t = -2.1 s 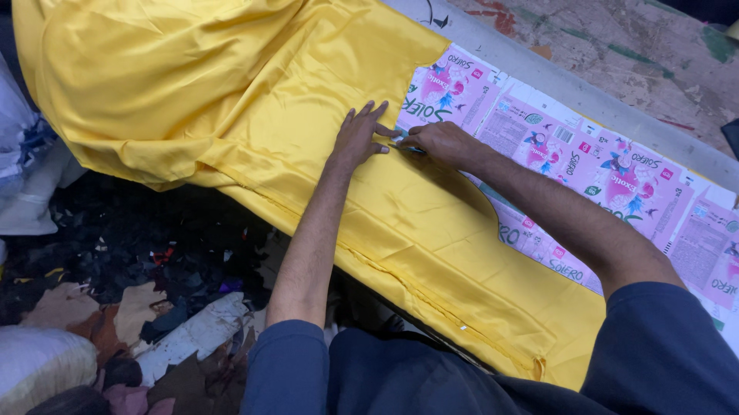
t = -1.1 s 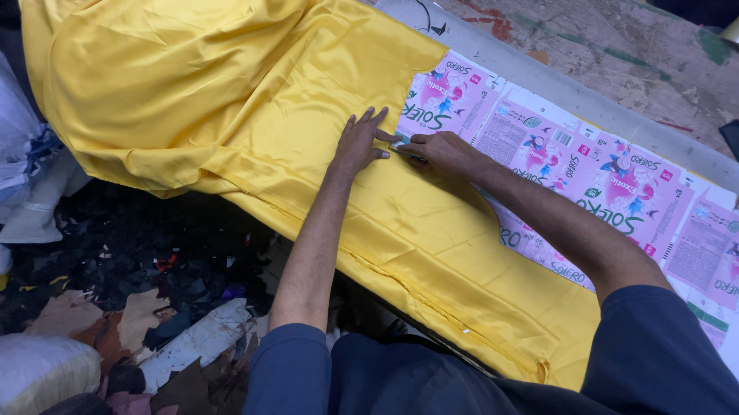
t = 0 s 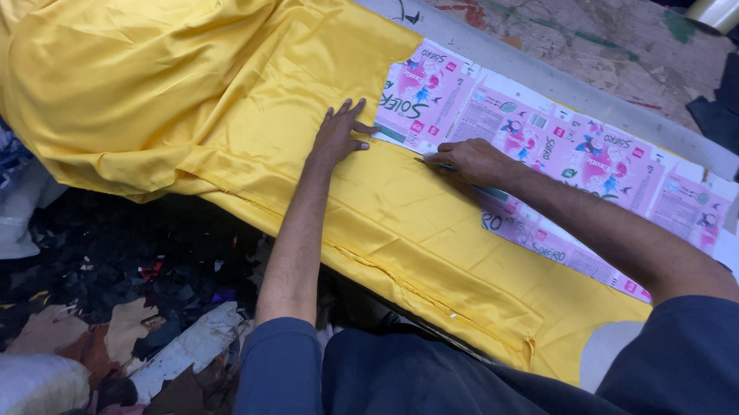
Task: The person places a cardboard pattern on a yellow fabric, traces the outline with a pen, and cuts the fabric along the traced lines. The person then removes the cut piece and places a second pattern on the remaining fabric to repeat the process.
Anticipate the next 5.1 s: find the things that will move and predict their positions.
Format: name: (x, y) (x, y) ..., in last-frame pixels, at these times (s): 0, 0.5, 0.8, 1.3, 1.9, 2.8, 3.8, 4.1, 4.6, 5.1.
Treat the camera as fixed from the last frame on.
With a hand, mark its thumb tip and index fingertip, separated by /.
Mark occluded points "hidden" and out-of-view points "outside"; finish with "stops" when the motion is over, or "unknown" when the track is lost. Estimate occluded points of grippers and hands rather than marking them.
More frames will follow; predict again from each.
blue utility knife: (439, 164) (480, 196) (484, 223) (482, 221) (475, 259) (511, 255) (503, 258) (487, 246) stops
left hand: (369, 150)/(382, 128) (370, 151)/(384, 126) (369, 152)/(383, 127) (461, 210)/(479, 197) (456, 208)/(474, 199) (476, 188)/(482, 175) (511, 183)/(527, 170) (457, 241)/(481, 213) (439, 257)/(450, 230) (477, 248)/(491, 226)
right hand: (447, 176)/(426, 159) (478, 204)/(467, 190) (486, 225)/(478, 207) (481, 226)/(478, 211) (470, 262)/(475, 239) (514, 267)/(517, 247) (515, 274)/(510, 257) (502, 261)/(495, 245) (503, 255)/(498, 243) (498, 253)/(493, 241)

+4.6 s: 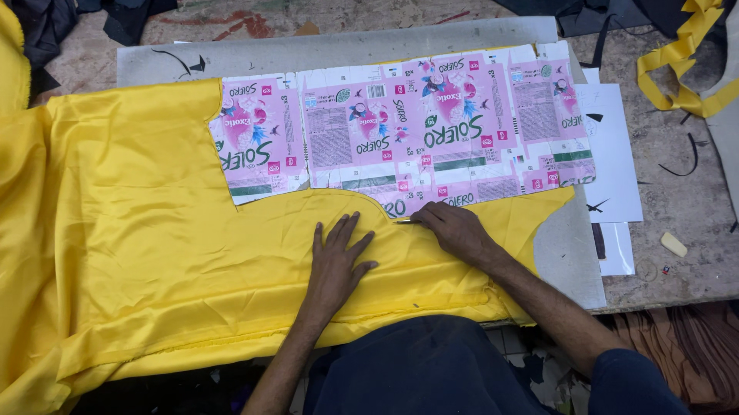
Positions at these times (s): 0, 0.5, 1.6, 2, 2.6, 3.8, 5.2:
pink Solero cardboard pattern: (409, 131) (409, 131) (409, 131) (409, 131) (409, 131) (411, 131) outside
blue utility knife: (409, 222) (405, 223) (446, 217) (510, 207) (595, 191) (630, 136) (634, 14)
left hand: (375, 265)/(370, 234) (402, 234)/(399, 208) (394, 231)/(397, 212) (394, 230)/(396, 213) (396, 229)/(398, 211) (243, 157)/(208, 152) (289, 67)/(280, 53)
right hand: (427, 225)/(416, 217) (422, 226)/(412, 218) (462, 225)/(451, 213) (527, 214)/(513, 201) (618, 196)/(603, 186) (609, 134)/(605, 137) (612, 22)/(618, 15)

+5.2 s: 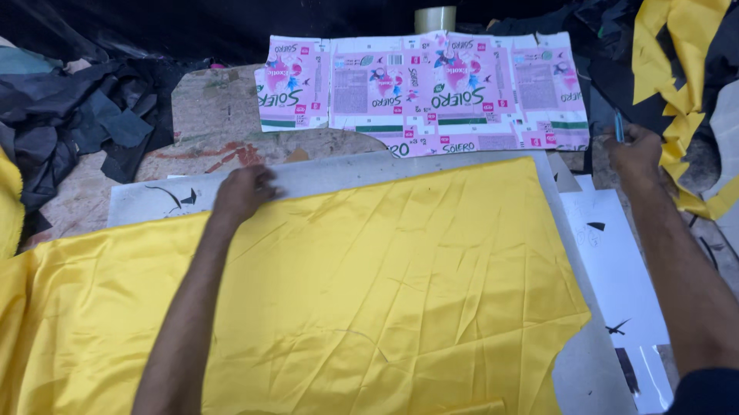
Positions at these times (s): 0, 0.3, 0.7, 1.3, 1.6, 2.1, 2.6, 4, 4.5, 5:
blue utility knife: (619, 128) (595, 214) (623, 375) outside (295, 264) (316, 219) (257, 202) (190, 297) (252, 189) (465, 151)
large yellow satin fabric: (92, 329) (92, 329) (92, 329) (92, 329) (92, 329) outside outside outside (117, 334) (117, 334)
small yellow satin panel: (398, 259) (398, 259) (404, 259) (425, 264) (418, 273) (419, 257) (400, 260) (380, 265) (398, 266) (447, 242)
left hand: (282, 192)/(273, 178) (252, 223)/(238, 198) (233, 222)/(220, 209) (257, 233)/(253, 215) (267, 253)/(263, 241) (243, 283)/(249, 255) (218, 245)/(212, 233) (203, 241)/(202, 237) (226, 251)/(191, 220) (270, 249)/(254, 230)
right hand: (598, 135)/(603, 128) (582, 221)/(583, 211) (604, 379)/(603, 366) (434, 409)/(430, 386) (279, 279)/(282, 214) (311, 234)/(312, 221) (272, 216)/(275, 189) (201, 278)/(213, 264) (251, 213)/(260, 171) (447, 168)/(447, 164)

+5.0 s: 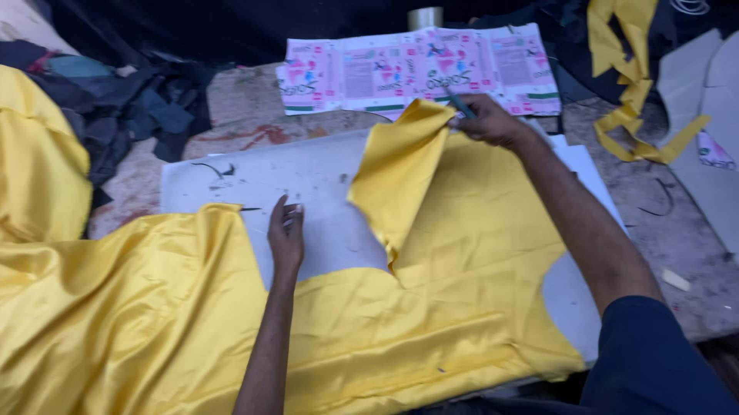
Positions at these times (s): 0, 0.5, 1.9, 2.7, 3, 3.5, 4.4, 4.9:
blue utility knife: (460, 105) (615, 194) (696, 236) (705, 227) stops
large yellow satin fabric: (150, 323) (150, 323) (150, 323) (150, 323) (150, 323) (200, 351) (140, 383) outside
small yellow satin panel: (450, 190) (466, 199) (572, 65) stops
left hand: (301, 208)/(285, 196) (420, 193)/(404, 184) (530, 110)/(515, 93) outside/(391, 411) outside/(364, 398) (340, 410)/(337, 394) outside/(302, 407) outside
right hand: (445, 125)/(445, 123) (603, 204)/(603, 190) (687, 242)/(706, 229) (508, 342)/(505, 317) (518, 338)/(526, 320) (497, 346)/(514, 350) (596, 403)/(596, 382) (633, 388)/(622, 378)

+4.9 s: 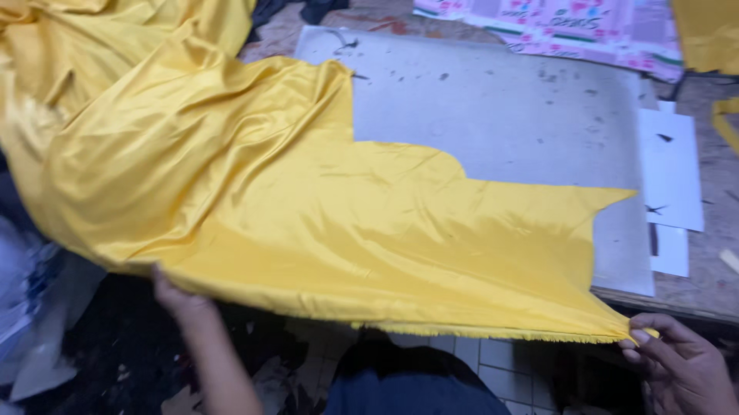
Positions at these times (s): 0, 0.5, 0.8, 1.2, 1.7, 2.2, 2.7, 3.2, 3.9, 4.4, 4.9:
large yellow satin fabric: (260, 184) (282, 135) (295, 101) outside outside (317, 80) (326, 79) (327, 82) (324, 82) (331, 78) (322, 89)
right hand: (645, 336)/(638, 327) (737, 188)/(727, 186) (688, 31)/(683, 31) outside (716, 97)/(714, 89) (599, 192)/(594, 187) (595, 209)/(597, 199) (492, 219)/(491, 209) (510, 226)/(501, 222) (592, 213)/(612, 222) (602, 195)/(609, 203)

